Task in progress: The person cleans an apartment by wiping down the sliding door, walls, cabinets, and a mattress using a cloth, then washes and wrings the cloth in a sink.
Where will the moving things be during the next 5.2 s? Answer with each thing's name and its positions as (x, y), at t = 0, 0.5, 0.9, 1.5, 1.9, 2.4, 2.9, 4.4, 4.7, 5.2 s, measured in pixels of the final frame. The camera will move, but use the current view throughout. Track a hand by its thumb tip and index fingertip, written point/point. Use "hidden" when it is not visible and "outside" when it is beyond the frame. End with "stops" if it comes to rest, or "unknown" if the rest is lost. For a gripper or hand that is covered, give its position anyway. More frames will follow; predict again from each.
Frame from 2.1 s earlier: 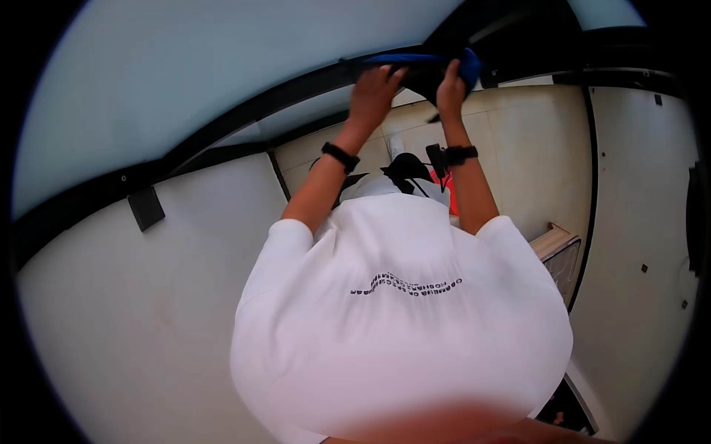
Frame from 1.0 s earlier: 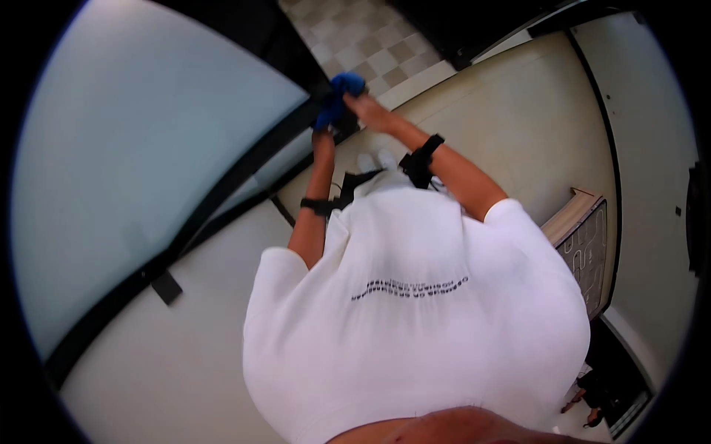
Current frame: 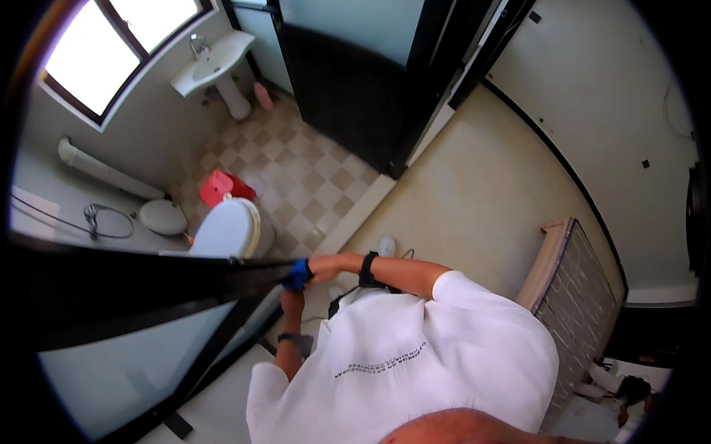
blue and gray cleaning cloth: (297, 274) (377, 166) (429, 107) (431, 87) (434, 81) (435, 55) (440, 49) (428, 78) (429, 74) (434, 67)
left hand: (304, 293)/(301, 291) (359, 164)/(366, 175) (411, 100)/(417, 105) (421, 88)/(429, 91) (429, 82)/(438, 84) (425, 65)/(433, 60) (429, 58)/(434, 58) (420, 84)/(428, 83) (421, 81)/(431, 81) (428, 73)/(435, 73)
right hand: (312, 293)/(309, 288) (389, 162)/(390, 155) (435, 102)/(438, 98) (441, 87)/(442, 84) (441, 85)/(445, 81) (438, 58)/(446, 56) (437, 47)/(452, 45) (434, 81)/(438, 77) (435, 78)/(438, 76) (443, 69)/(445, 66)

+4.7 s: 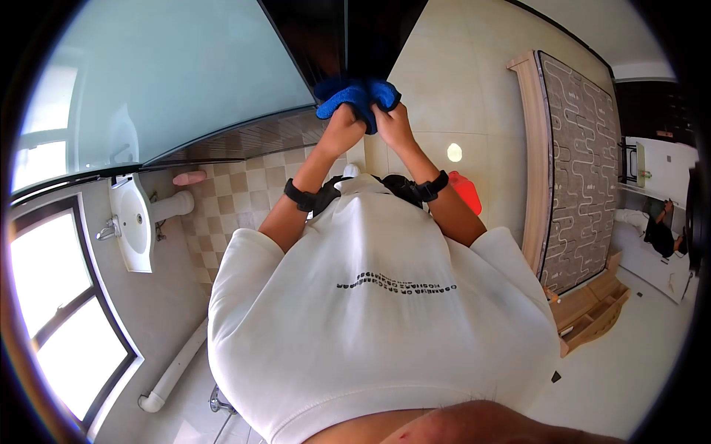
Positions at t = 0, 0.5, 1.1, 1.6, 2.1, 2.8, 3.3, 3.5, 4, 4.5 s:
blue and gray cleaning cloth: (358, 100) (363, 96) (362, 95) (359, 88) (359, 85) (353, 102) (356, 100) (355, 101) (319, 111) (317, 92)
left hand: (359, 121)/(369, 109) (365, 115)/(370, 103) (364, 116)/(374, 98) (360, 117)/(373, 97) (355, 113)/(364, 96) (361, 120)/(362, 113) (357, 121)/(364, 111) (353, 118)/(359, 109) (313, 111)/(312, 102) (324, 77)/(313, 60)
right hand: (370, 102)/(370, 93) (379, 93)/(375, 83) (384, 81)/(382, 80) (378, 81)/(373, 66) (375, 78)/(376, 73) (376, 103)/(375, 99) (373, 96)/(372, 90) (372, 97)/(373, 93) (341, 114)/(339, 100) (372, 110)/(374, 89)

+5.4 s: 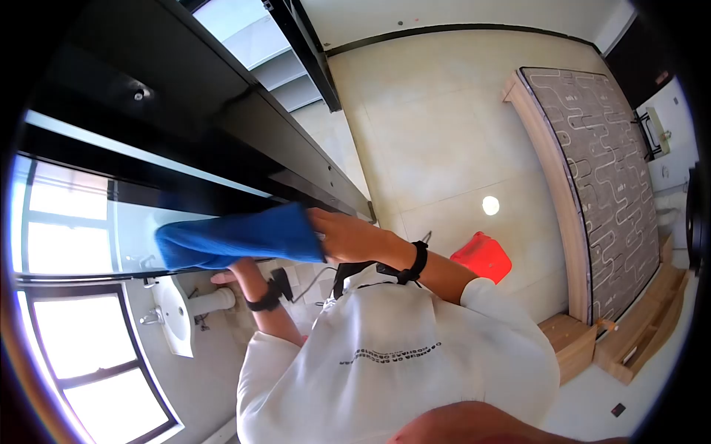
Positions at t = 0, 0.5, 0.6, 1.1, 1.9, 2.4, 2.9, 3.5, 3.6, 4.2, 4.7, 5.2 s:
blue and gray cleaning cloth: (242, 238) (281, 233) (286, 238) (235, 215) (183, 205) (234, 225) (223, 236) (186, 223) (191, 217) (183, 226) (192, 260) (241, 247)
left hand: (241, 221)/(242, 210) (305, 239)/(298, 228) (313, 244)/(305, 234) (226, 248)/(209, 226) (205, 255)/(198, 244) (218, 216)/(197, 192) (215, 242)/(192, 243) (128, 269)/(126, 268) (129, 265)/(128, 263) (153, 269)/(157, 272) (155, 275)/(158, 279) (157, 278)/(159, 281)
right hand: (314, 250)/(300, 235) (306, 255)/(293, 236) (299, 254)/(288, 237) (204, 221)/(186, 203) (192, 211)/(179, 192) (271, 241)/(271, 231) (240, 238)/(232, 230) (177, 201)/(159, 195) (179, 195)/(162, 187) (182, 224)/(171, 218) (189, 270)/(185, 265) (237, 255)/(231, 247)

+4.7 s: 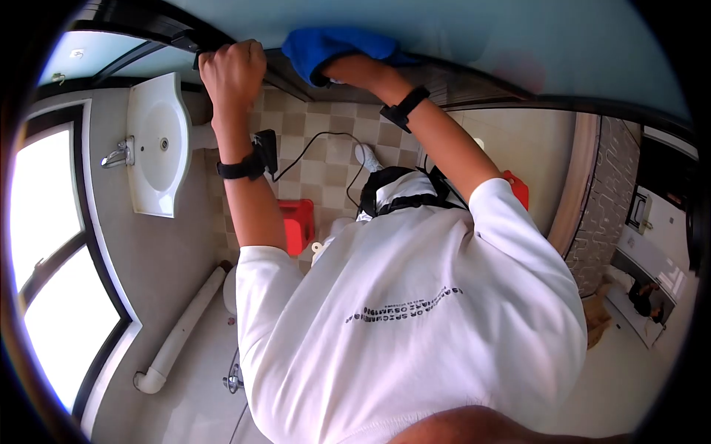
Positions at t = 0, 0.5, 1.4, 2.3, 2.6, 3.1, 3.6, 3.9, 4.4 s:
blue and gray cleaning cloth: (331, 48) (475, 83) (534, 112) (614, 123) (645, 149) (625, 127) (577, 127) (570, 121) (585, 122)
left hand: (250, 42)/(244, 55) (250, 50)/(244, 60) (352, 56)/(356, 51) (605, 135)/(615, 124) (640, 153)/(671, 144) (616, 143)/(640, 126) (555, 162)/(569, 129) (565, 148)/(569, 112) (582, 151)/(586, 130)
right hand: (310, 61)/(304, 51) (450, 85)/(445, 69) (521, 109)/(525, 91) (610, 122)/(624, 121) (640, 133)/(654, 131) (619, 119)/(630, 118) (580, 117)/(581, 114) (571, 120)/(574, 112) (583, 121)/(581, 114)

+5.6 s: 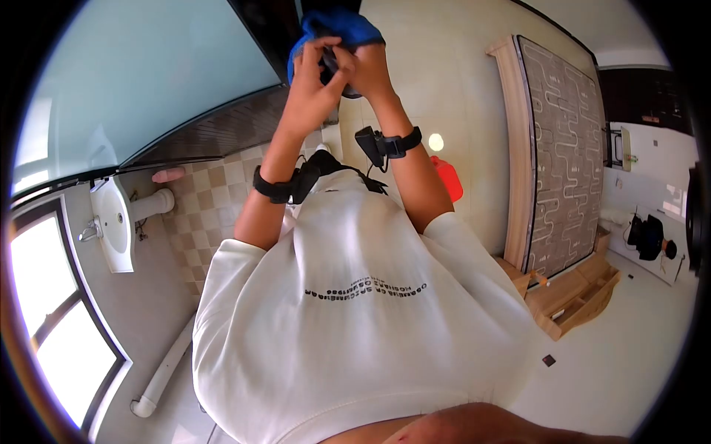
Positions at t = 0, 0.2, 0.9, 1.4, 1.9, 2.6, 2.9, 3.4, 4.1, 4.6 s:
blue and gray cleaning cloth: (336, 36) (333, 46) (340, 27) outside (335, 9) outside outside hidden hidden outside
left hand: (348, 74)/(338, 44) (350, 70)/(343, 46) (345, 46)/(343, 33) (358, 12)/(364, 3) (393, 7)/outside outside outside unknown
right hand: (339, 47)/(330, 26) (337, 52)/(329, 26) (324, 46)/(330, 29) (335, 17)/outside (344, 19)/(326, 2) outside outside unknown

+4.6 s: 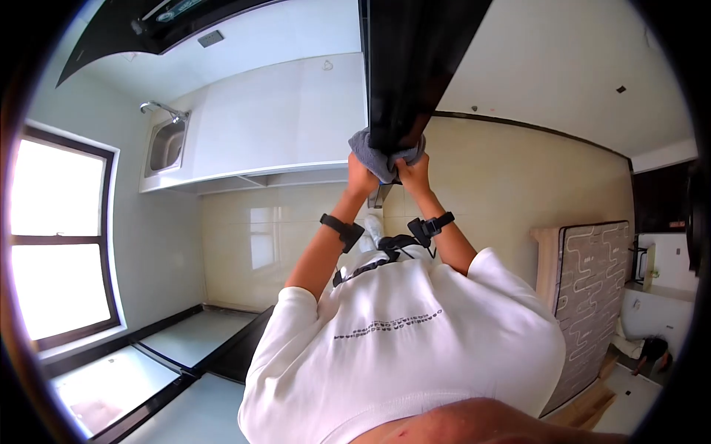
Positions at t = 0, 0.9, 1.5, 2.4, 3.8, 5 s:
blue and gray cleaning cloth: (386, 158) (386, 102) (383, 154) (390, 155) (382, 146) (328, 105)
left hand: (388, 156)/(382, 135) outside (377, 152)/(380, 126) (394, 151)/(381, 118) (362, 131)/(363, 117) (331, 126)/(333, 112)
right hand: (389, 155)/(396, 143) outside (394, 156)/(402, 126) (394, 153)/(403, 130) (398, 165)/(401, 148) (373, 165)/(398, 155)

